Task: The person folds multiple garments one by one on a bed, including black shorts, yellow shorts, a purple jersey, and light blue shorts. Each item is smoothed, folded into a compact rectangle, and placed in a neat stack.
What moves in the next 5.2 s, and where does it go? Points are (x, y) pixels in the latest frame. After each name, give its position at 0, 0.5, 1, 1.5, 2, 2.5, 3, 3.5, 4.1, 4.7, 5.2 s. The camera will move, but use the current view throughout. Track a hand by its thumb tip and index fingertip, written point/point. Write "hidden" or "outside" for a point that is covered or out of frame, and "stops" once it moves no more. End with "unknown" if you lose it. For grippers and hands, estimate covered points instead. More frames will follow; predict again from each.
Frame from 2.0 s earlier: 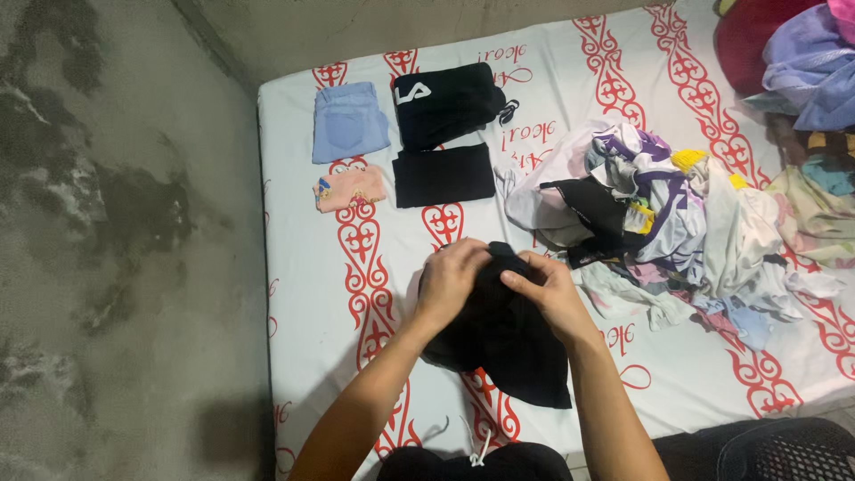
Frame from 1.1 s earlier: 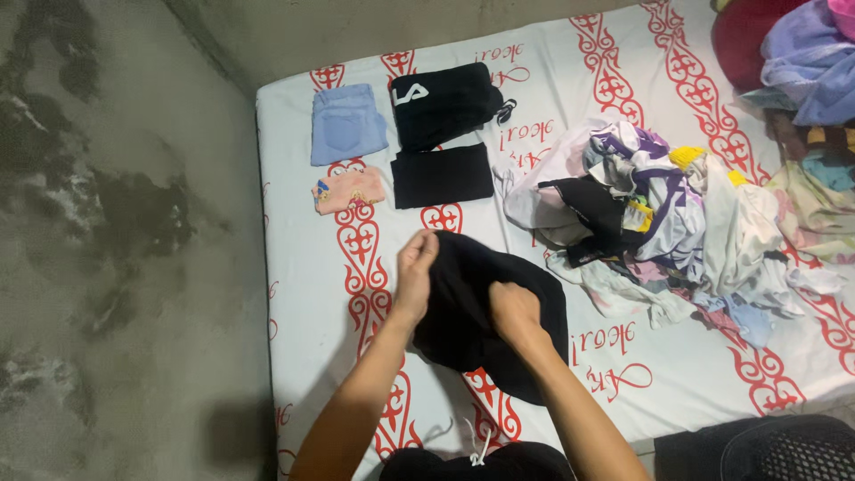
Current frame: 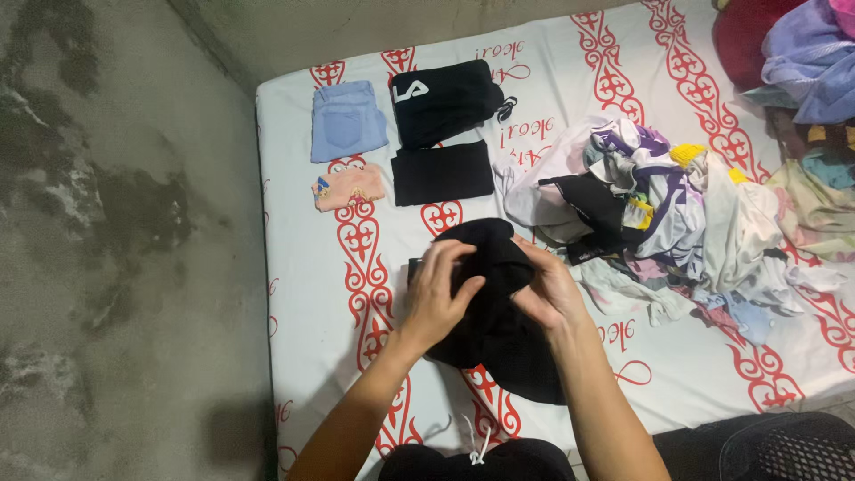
black shorts: (494, 310) (488, 312) (488, 295) (453, 286) (468, 282) (488, 297) (457, 291) (457, 294) (480, 292) (488, 293) (447, 286)
left hand: (477, 277)/(464, 254) (423, 224)/(430, 234) (436, 226)/(413, 190) (366, 232)/(352, 229) (456, 315)/(443, 287) (431, 265)/(434, 250) (440, 270)/(438, 250) (450, 350)/(443, 333) (484, 305)/(484, 284) (444, 263)/(432, 259) (433, 210)/(445, 216)
right hand: (518, 242)/(501, 232) (542, 266)/(535, 229) (539, 227)/(524, 199) (501, 283)/(528, 267) (506, 257)/(499, 264) (582, 263)/(592, 259) (477, 327)/(482, 316) (493, 273)/(491, 277) (512, 273)/(510, 254) (591, 256)/(590, 252) (464, 288)/(479, 270)

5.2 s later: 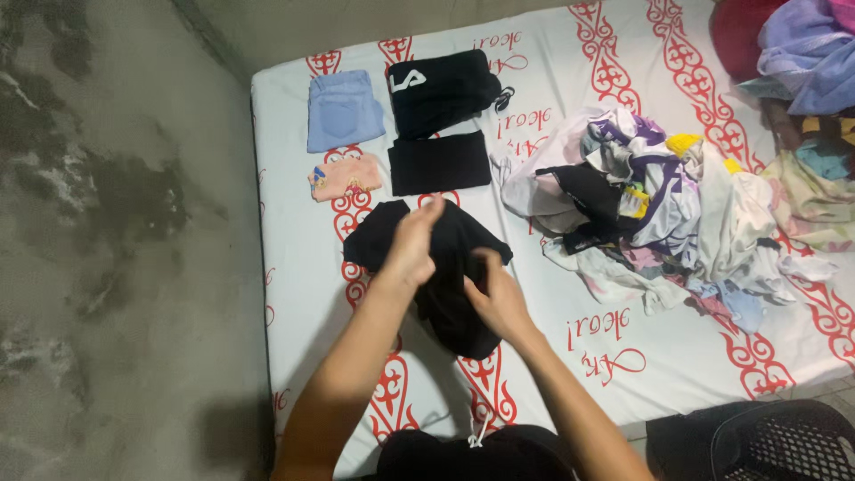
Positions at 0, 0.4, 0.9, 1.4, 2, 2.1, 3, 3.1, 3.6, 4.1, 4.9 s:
black shorts: (448, 274) (450, 290) (454, 291) (453, 286) (452, 288) (462, 280) (454, 287) (453, 283) (459, 285) (461, 275) (470, 275)
left hand: (435, 199)/(447, 205) (444, 221)/(444, 212) (461, 258)/(450, 242) (436, 248)/(454, 254) (427, 246)/(427, 240) (433, 255)/(430, 245) (438, 223)/(452, 218) (446, 228)/(460, 223) (430, 227)/(422, 223) (425, 239)/(433, 230) (423, 230)/(435, 222)
right hand: (465, 276)/(480, 258) (473, 264)/(477, 262) (516, 242)/(495, 248) (530, 248)/(530, 250) (501, 268)/(500, 259) (529, 257)/(529, 252) (495, 322)/(492, 321) (493, 315)/(484, 309) (501, 248)/(492, 269) (573, 228)/(549, 229) (619, 238)/(598, 232)

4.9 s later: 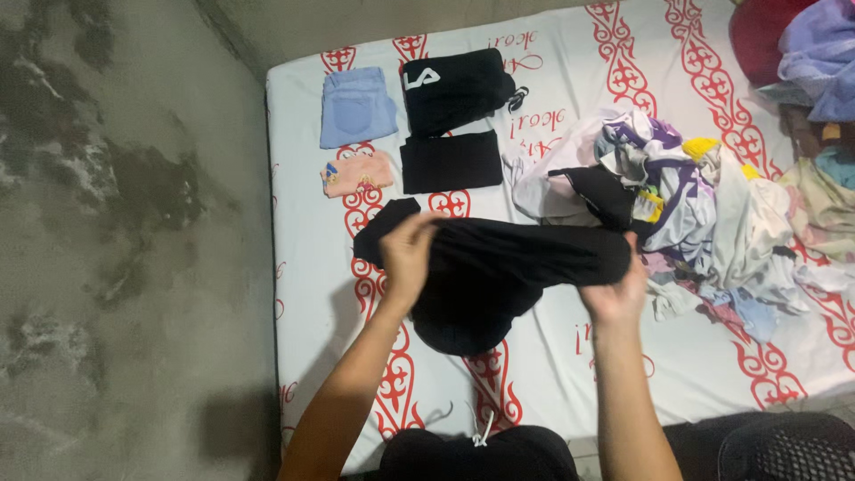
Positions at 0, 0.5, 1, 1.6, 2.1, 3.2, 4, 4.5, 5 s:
black shorts: (478, 274) (462, 284) (480, 289) (475, 283) (474, 269) (477, 272) (483, 287) (484, 273) (454, 284)
left hand: (432, 228)/(444, 220) (459, 228)/(473, 221) (490, 262)/(477, 249) (460, 229)/(476, 224) (417, 234)/(428, 231) (426, 239)/(429, 227) (454, 270)/(439, 235) (450, 259)/(455, 241) (385, 258)/(391, 238)
right hand: (628, 238)/(607, 232) (498, 275)/(511, 257) (538, 242)/(525, 239) (534, 262)/(538, 252) (597, 230)/(580, 235) (606, 246)/(598, 220) (586, 290)/(595, 268) (524, 286)/(532, 266) (480, 274)/(469, 271)

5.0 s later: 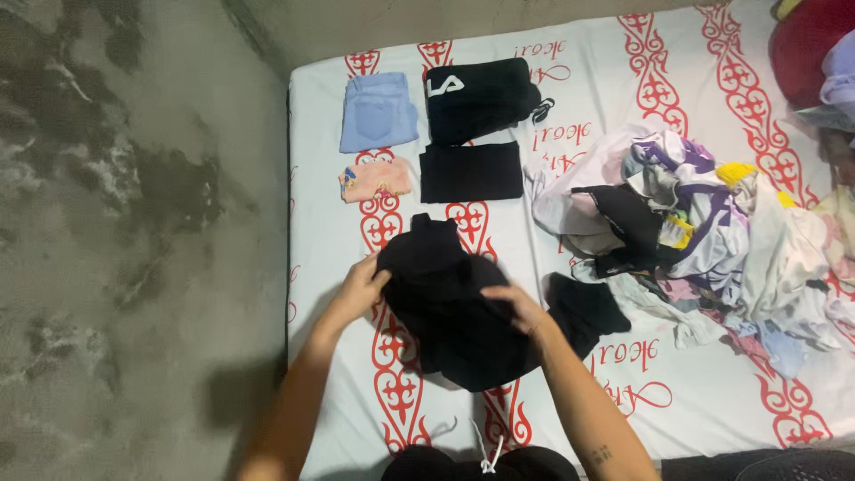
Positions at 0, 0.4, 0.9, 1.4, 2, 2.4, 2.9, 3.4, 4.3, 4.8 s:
black shorts: (461, 305) (487, 299) (500, 314) (483, 285) (488, 289) (486, 274) (480, 294) (491, 275) (494, 252) (504, 248)
left hand: (392, 277)/(399, 256) (432, 271)/(437, 214) (456, 317)/(458, 276) (387, 238)/(370, 220) (374, 253)/(369, 233) (417, 195)/(399, 173) (484, 248)/(473, 208) (431, 259)/(426, 238) (434, 213)/(441, 201) (470, 233)/(470, 208)
right hand: (488, 295)/(477, 290) (509, 302)/(490, 272) (564, 289)/(552, 219) (600, 259)/(605, 243) (618, 249)/(630, 234) (583, 205)/(592, 183) (525, 242)/(561, 154) (538, 243)/(529, 216) (535, 221)/(551, 203) (550, 231)/(556, 177)

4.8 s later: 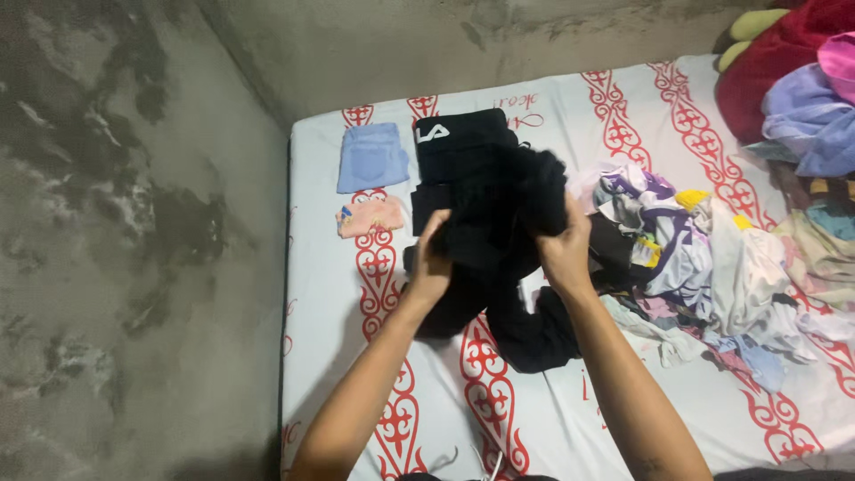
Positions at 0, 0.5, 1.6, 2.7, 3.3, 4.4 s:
black shorts: (497, 247) (504, 255) (506, 260) (515, 235) (507, 251) (511, 213)
left hand: (467, 235)/(466, 213) (453, 239)/(450, 225) (482, 223)/(495, 226) (471, 186)/(471, 172) (452, 196)/(457, 191) (432, 132)/(435, 151)
right hand: (538, 231)/(540, 184) (541, 244)/(546, 217) (521, 231)/(537, 210) (569, 226)/(606, 170) (572, 211)/(577, 171) (636, 182)/(608, 177)

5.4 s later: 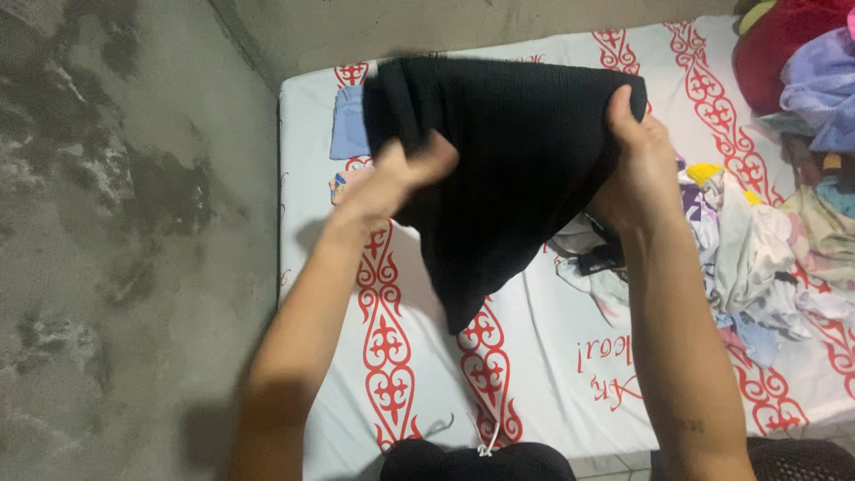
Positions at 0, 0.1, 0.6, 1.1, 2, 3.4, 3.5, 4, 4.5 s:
black shorts: (497, 167) (514, 187) (493, 204) (487, 189) (481, 180) (493, 184) (500, 181) (452, 239) (412, 265)
left hand: (459, 153)/(457, 150) (468, 169)/(466, 154) (450, 133)/(439, 132) (442, 161)/(443, 112) (461, 169)/(453, 114) (461, 123)/(463, 102) (468, 108)/(472, 85) (338, 194)/(352, 185) (334, 263)/(334, 249)
right hand: (626, 92)/(582, 99) (629, 94)/(592, 101) (638, 139)/(593, 140) (559, 165)/(556, 125) (563, 142)/(565, 100) (585, 164)/(575, 141) (599, 142)/(609, 116) (392, 280)/(397, 265) (464, 281)/(469, 268)

